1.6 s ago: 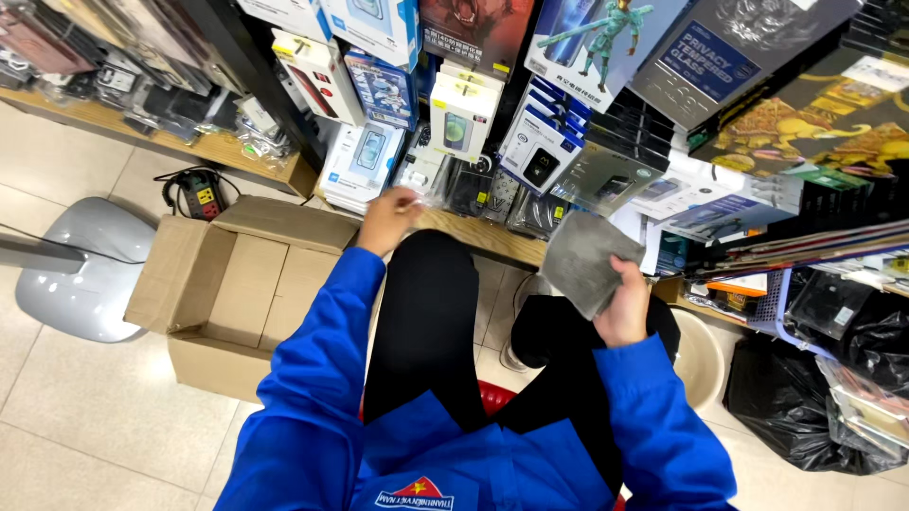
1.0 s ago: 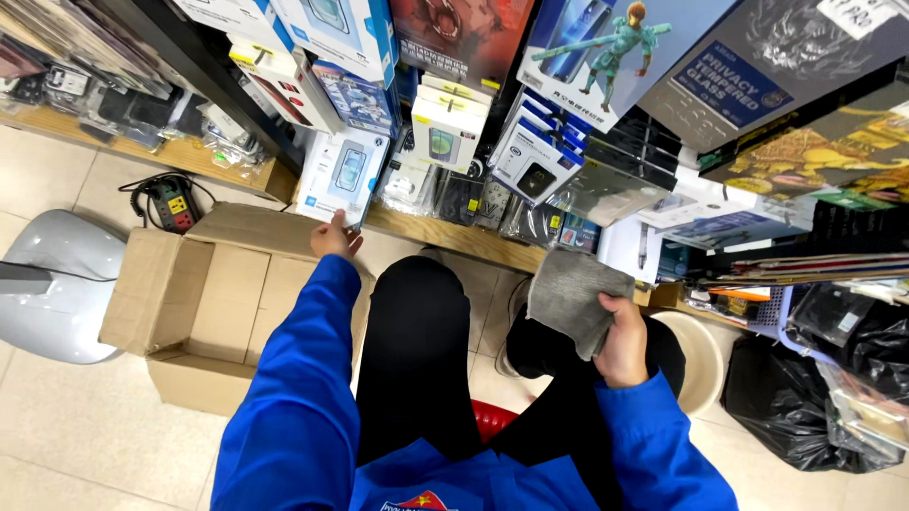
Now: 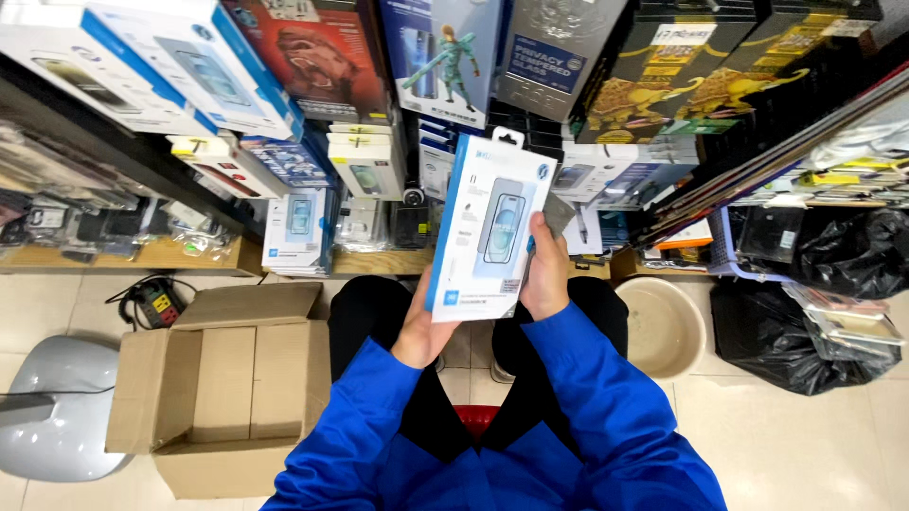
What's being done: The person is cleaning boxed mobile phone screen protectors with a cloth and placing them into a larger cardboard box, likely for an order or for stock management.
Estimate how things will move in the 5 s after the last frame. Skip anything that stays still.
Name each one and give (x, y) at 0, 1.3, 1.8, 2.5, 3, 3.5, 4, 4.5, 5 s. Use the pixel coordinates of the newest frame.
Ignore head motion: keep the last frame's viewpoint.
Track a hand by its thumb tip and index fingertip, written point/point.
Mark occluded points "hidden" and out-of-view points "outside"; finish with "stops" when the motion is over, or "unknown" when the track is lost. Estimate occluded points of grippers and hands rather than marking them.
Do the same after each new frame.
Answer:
white and blue screen protector box: (491, 230) (464, 268) (422, 239) (457, 266) (463, 269) (444, 251) (456, 259) (456, 281) (442, 258)
gray cleaning cloth: (557, 216) (450, 238) (451, 334) (476, 209) (459, 219) (451, 336) (528, 276) (477, 229) (487, 306)
left hand: (426, 304)/(453, 267) (432, 256)/(471, 211) (373, 236)/(422, 205) (409, 263)/(455, 246) (417, 250)/(457, 246) (407, 236)/(434, 233) (407, 258)/(445, 230) (405, 255)/(447, 228) (381, 243)/(427, 214)
right hand: (537, 208)/(521, 206) (428, 308)/(417, 248) (471, 366)/(441, 334) (448, 249)/(461, 197) (416, 278)/(412, 221) (435, 395)/(409, 343) (531, 326)/(535, 285) (438, 274)/(443, 227) (460, 343)/(458, 304)

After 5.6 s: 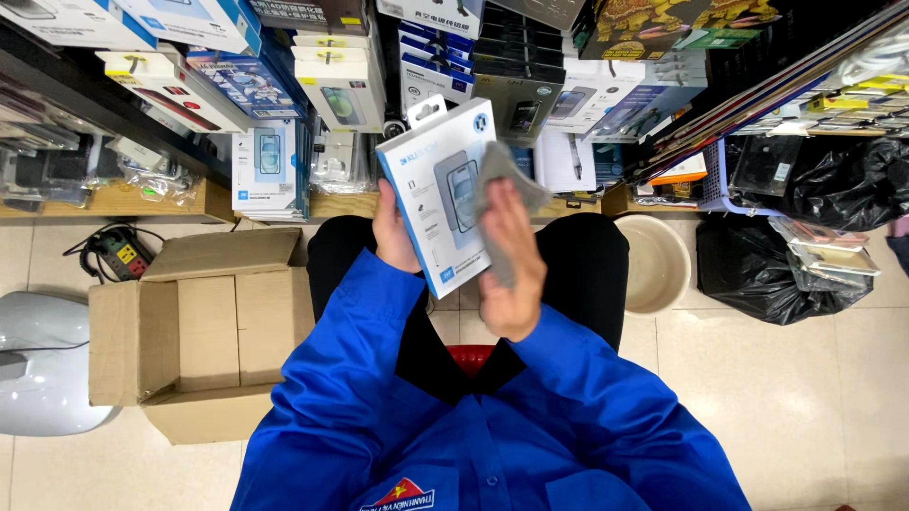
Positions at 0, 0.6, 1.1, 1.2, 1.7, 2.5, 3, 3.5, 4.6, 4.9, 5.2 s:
white and blue screen protector box: (446, 197) (449, 212) (406, 183) (405, 178) (440, 197) (437, 192) (409, 182) (470, 201) (397, 177) (393, 177) (384, 171)
gray cleaning cloth: (506, 206) (487, 140) (474, 215) (480, 225) (525, 177) (442, 285) (515, 262) (478, 224) (509, 210) (497, 203) (455, 251)
left hand: (383, 178)/(430, 148) (396, 176)/(443, 153) (334, 162)/(385, 125) (325, 160)/(376, 124) (383, 169)/(436, 147) (367, 167)/(416, 142) (337, 157)/(388, 129) (431, 232)/(460, 178) (333, 193)/(363, 141) (313, 185)/(339, 140) (300, 182)/(323, 146)
right hand: (501, 284)/(483, 211) (471, 178)/(478, 130) (481, 249)/(474, 205) (488, 258)/(480, 216) (513, 231)/(511, 176) (433, 342)/(403, 294) (551, 250)/(530, 242) (454, 268)/(462, 205) (536, 192)/(512, 178) (502, 225)/(504, 182) (452, 266)/(461, 220)

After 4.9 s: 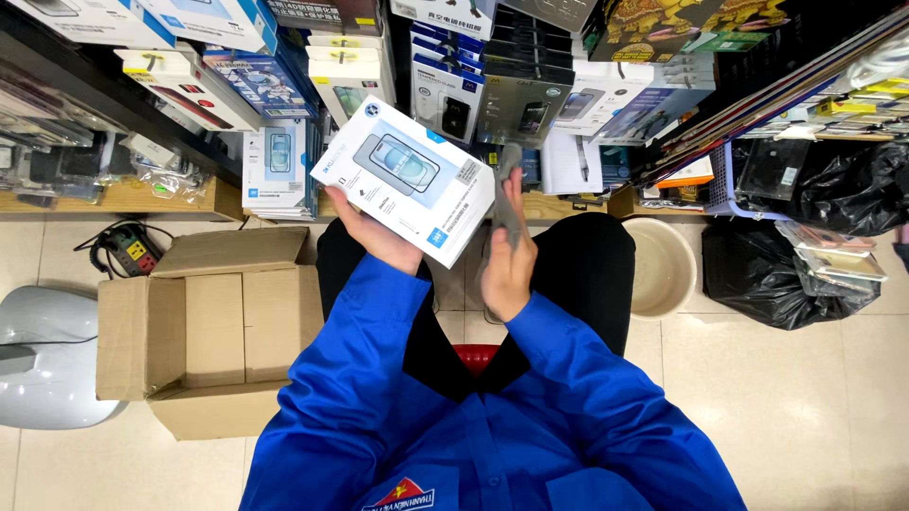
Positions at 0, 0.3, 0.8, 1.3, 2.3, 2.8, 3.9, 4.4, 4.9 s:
white and blue screen protector box: (403, 179) (395, 173) (415, 179) (417, 178) (436, 193) (450, 234) (453, 218) (424, 196) (420, 157)
gray cleaning cloth: (506, 206) (464, 252) (488, 221) (508, 225) (536, 215) (486, 186) (503, 238) (487, 246) (508, 241)
left hand: (326, 186)/(350, 143) (313, 183)/(335, 148) (326, 180)/(346, 151) (327, 187)/(344, 160) (358, 160)/(400, 137) (395, 173)/(430, 159) (392, 178)/(409, 154) (359, 168)/(385, 140) (357, 180)/(366, 136)
right hand: (511, 227)/(513, 185) (461, 267)/(470, 222) (484, 249)/(495, 206) (507, 240)/(519, 195) (567, 220)/(549, 185) (482, 247)/(477, 175) (500, 260)/(496, 205) (483, 262)/(480, 217) (539, 213)/(515, 208)

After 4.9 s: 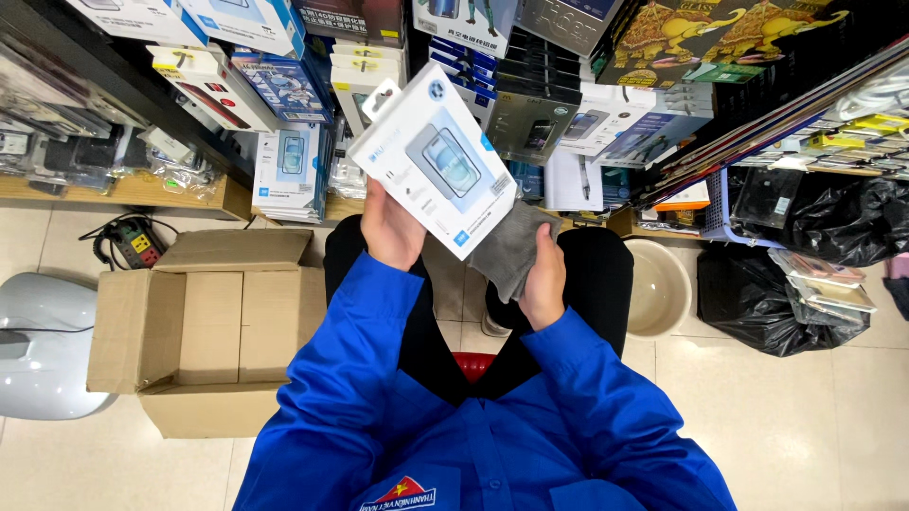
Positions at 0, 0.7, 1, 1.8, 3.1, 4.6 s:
white and blue screen protector box: (433, 162) (478, 222) (499, 241) (478, 221) (486, 237) (485, 214)
gray cleaning cloth: (513, 248) (544, 241) (543, 201) (516, 274) (517, 229) (518, 283)
left hand: (372, 178)/(382, 139) (493, 305)/(466, 184) (512, 311)/(500, 208) (509, 272)/(479, 195) (499, 314)/(491, 205) (509, 278)/(484, 183)
right hand: (544, 223)/(521, 218) (578, 233)/(552, 224) (570, 248)/(537, 178) (514, 317)/(506, 254) (506, 297)/(493, 227) (518, 322)/(497, 272)

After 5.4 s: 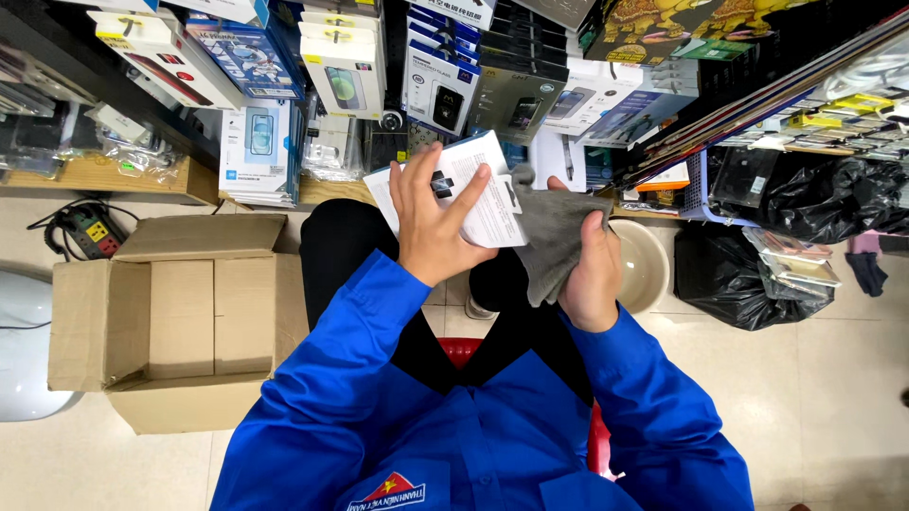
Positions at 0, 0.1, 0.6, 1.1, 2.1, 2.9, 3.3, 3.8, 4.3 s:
white and blue screen protector box: (449, 193) (456, 201) (454, 201) (446, 203) (471, 211) (459, 242) (444, 227) (419, 196) (453, 228)
gray cleaning cloth: (557, 236) (560, 222) (553, 220) (521, 200) (577, 236) (471, 222) (459, 257) (494, 282) (471, 181)
left hand: (497, 234)/(489, 171) (503, 241)/(499, 177) (504, 242)/(500, 176) (510, 236)/(506, 172) (503, 231)/(450, 144) (455, 183)/(448, 152) (445, 174)/(428, 145) (413, 143)/(373, 126) (418, 170)/(427, 147)
right hand: (597, 207)/(550, 191) (600, 200)/(552, 181) (592, 205)/(546, 185) (511, 241)/(515, 192) (620, 222)/(589, 217) (458, 269)/(455, 215) (445, 300)/(436, 250) (524, 261)/(502, 260) (454, 220)/(455, 175)

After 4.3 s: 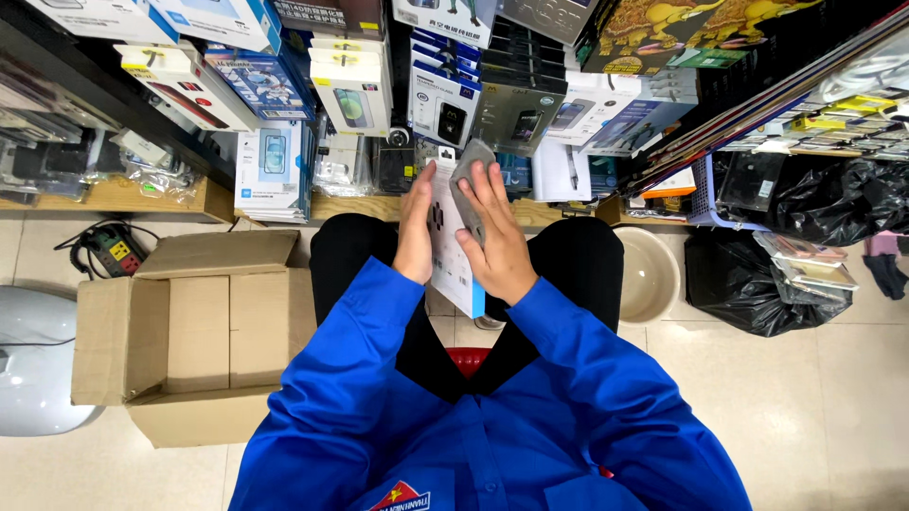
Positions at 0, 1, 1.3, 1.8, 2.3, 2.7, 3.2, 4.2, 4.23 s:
white and blue screen protector box: (457, 236) (477, 240) (464, 234) (443, 231) (412, 212) (451, 237) (457, 225) (460, 222) (468, 230)
gray cleaning cloth: (473, 189) (474, 178) (463, 198) (446, 291) (495, 314) (469, 187) (455, 210) (547, 190) (550, 180)
left hand: (422, 181)/(430, 158) (474, 198)/(460, 172) (446, 182)/(454, 185) (423, 170)/(422, 163) (360, 153)/(389, 150) (405, 164)/(444, 156) (411, 171)/(445, 166) (412, 172)/(432, 172) (415, 183)/(432, 181)
right hand: (458, 227)/(457, 183) (473, 196)/(465, 170) (460, 224)/(453, 196) (449, 336)/(433, 286) (515, 306)/(490, 290) (462, 238)/(454, 182) (425, 260)/(412, 211) (580, 180)/(550, 150) (572, 176)/(547, 138)

